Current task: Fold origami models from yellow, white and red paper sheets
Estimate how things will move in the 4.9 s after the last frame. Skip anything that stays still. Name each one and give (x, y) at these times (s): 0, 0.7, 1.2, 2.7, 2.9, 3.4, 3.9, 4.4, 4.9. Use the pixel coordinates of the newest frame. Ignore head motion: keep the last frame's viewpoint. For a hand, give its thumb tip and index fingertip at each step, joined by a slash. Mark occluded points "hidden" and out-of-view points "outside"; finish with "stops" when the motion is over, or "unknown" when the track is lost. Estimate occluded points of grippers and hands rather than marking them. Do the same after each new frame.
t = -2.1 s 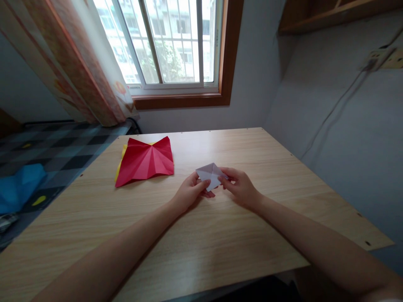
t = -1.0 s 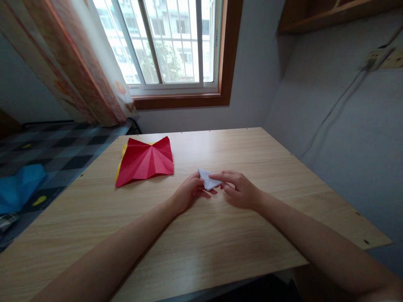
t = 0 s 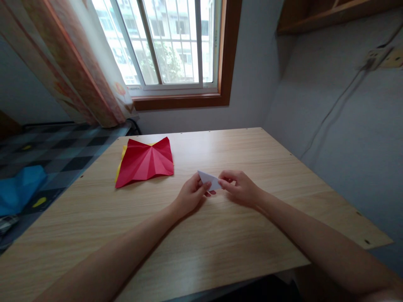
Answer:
left hand: (214, 182)/(211, 182) (213, 181)/(212, 188) (200, 169)/(200, 181) (210, 178)/(213, 175) (209, 178)/(213, 175) (208, 178)/(212, 174) (209, 178)/(207, 176) (208, 174)/(210, 183) (210, 177)/(205, 189)
right hand: (219, 182)/(224, 189) (216, 185)/(220, 191) (218, 179)/(223, 187) (218, 178)/(216, 181) (218, 179)/(215, 181) (219, 177)/(212, 176) (220, 176)/(215, 172) (221, 177)/(215, 176) (222, 179)/(213, 179)

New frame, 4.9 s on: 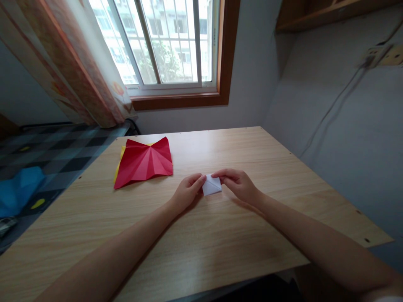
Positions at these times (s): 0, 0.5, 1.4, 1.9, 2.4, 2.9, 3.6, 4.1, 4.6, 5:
white paper origami boat: (212, 185) (211, 185) (207, 180) (208, 178) (213, 187) (214, 192) (214, 197) (214, 195) (214, 195) (214, 191)
left hand: (209, 177)/(204, 189) (208, 177)/(202, 189) (209, 178)/(206, 184) (212, 181)/(209, 182) (215, 189)/(210, 194) (210, 184)/(206, 195) (213, 184)/(208, 193) (213, 183)/(210, 191) (213, 183)/(209, 193) (212, 184)/(211, 188)
right hand: (221, 179)/(212, 178) (214, 184)/(214, 187) (212, 186)/(218, 192) (212, 185)/(218, 192) (215, 181)/(218, 185) (215, 181)/(216, 184) (213, 183)/(217, 189) stops

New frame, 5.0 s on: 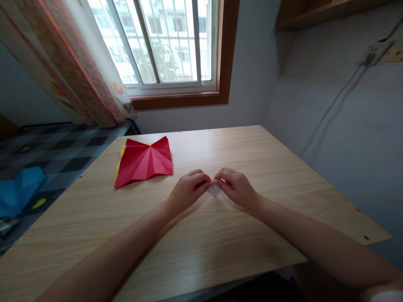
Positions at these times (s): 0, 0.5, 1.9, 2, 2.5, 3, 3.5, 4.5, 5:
white paper origami boat: (214, 190) (213, 184) (214, 177) (214, 175) (213, 167) (214, 169) (214, 170) (208, 172) (209, 176)
left hand: (212, 183)/(211, 187) (211, 182)/(212, 184) (206, 169)/(205, 172) (205, 168)/(203, 170) (195, 162)/(194, 164) (199, 167)/(197, 167) (208, 175)/(204, 167) (205, 175)/(204, 166) (206, 178)/(207, 174)
right hand: (216, 181)/(216, 186) (216, 180)/(215, 182) (221, 166)/(223, 169) (223, 165)/(224, 167) (231, 159)/(232, 161) (229, 161)/(230, 163) (226, 164)/(228, 166) (223, 172)/(221, 173) (221, 175)/(218, 174)

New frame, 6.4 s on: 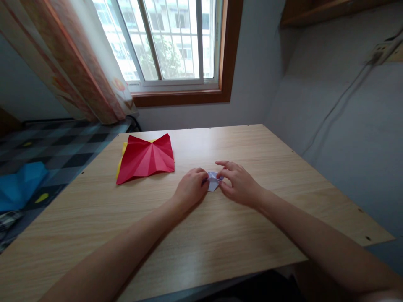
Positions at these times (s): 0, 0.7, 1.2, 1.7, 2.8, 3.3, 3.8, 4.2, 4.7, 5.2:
white paper origami boat: (213, 180) (215, 183) (214, 181) (215, 182) (214, 185) (213, 184) (214, 184) (215, 184) (218, 183) (222, 179)
left hand: (208, 181)/(210, 183) (210, 183)/(216, 179) (211, 182)/(214, 181) (211, 181)/(214, 182) (212, 183)/(213, 185) (207, 182)/(207, 184) (208, 183)/(208, 184) (209, 183)/(209, 185) (212, 183)/(214, 179) (209, 180)/(210, 171)
right hand: (220, 182)/(217, 180) (218, 178)/(215, 183) (218, 181)/(217, 182) (219, 184)/(218, 184) (217, 181)/(216, 183) (217, 182)/(216, 183) (221, 181)/(220, 182) (219, 182)/(218, 183) (224, 186)/(220, 177) (230, 181)/(232, 181)

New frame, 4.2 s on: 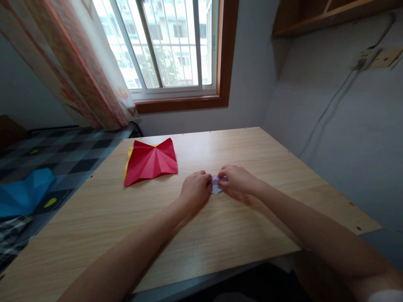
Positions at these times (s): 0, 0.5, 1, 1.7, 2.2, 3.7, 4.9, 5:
white paper origami boat: (217, 184) (219, 183) (222, 179) (240, 150) (240, 150) (212, 178) stops
left hand: (210, 183)/(211, 185) (213, 183)/(215, 179) (211, 180)/(211, 172) (205, 174)/(206, 170) (206, 175)/(207, 172) (206, 176)/(209, 176) (207, 176)/(207, 179) (207, 176)/(206, 179)
right hand: (221, 182)/(220, 183) (225, 186)/(221, 177) (230, 181)/(232, 181) (245, 152)/(245, 146) (238, 148)/(244, 149) (216, 174)/(212, 176) (212, 175)/(209, 177) (212, 177)/(209, 177)

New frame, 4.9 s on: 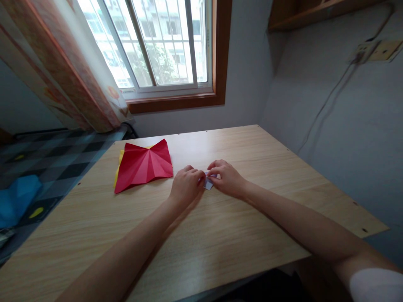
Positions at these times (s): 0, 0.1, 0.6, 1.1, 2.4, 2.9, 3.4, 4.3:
white paper origami boat: (208, 180) (209, 180) (208, 181) (210, 181) (208, 179) (205, 184) (204, 178) (241, 146)
left hand: (205, 179)/(204, 181) (205, 179)/(203, 182) (205, 178)/(206, 176) (206, 179)/(205, 180) (202, 179)/(204, 179) (200, 182)/(202, 185) (205, 180)/(207, 173) (191, 170)/(191, 164)
right hand: (209, 178)/(207, 179) (209, 180)/(207, 179) (210, 178)/(206, 180) (210, 179)/(206, 179) (209, 183)/(209, 177) (209, 186)/(206, 183) (211, 181)/(208, 179) (249, 149)/(249, 139)

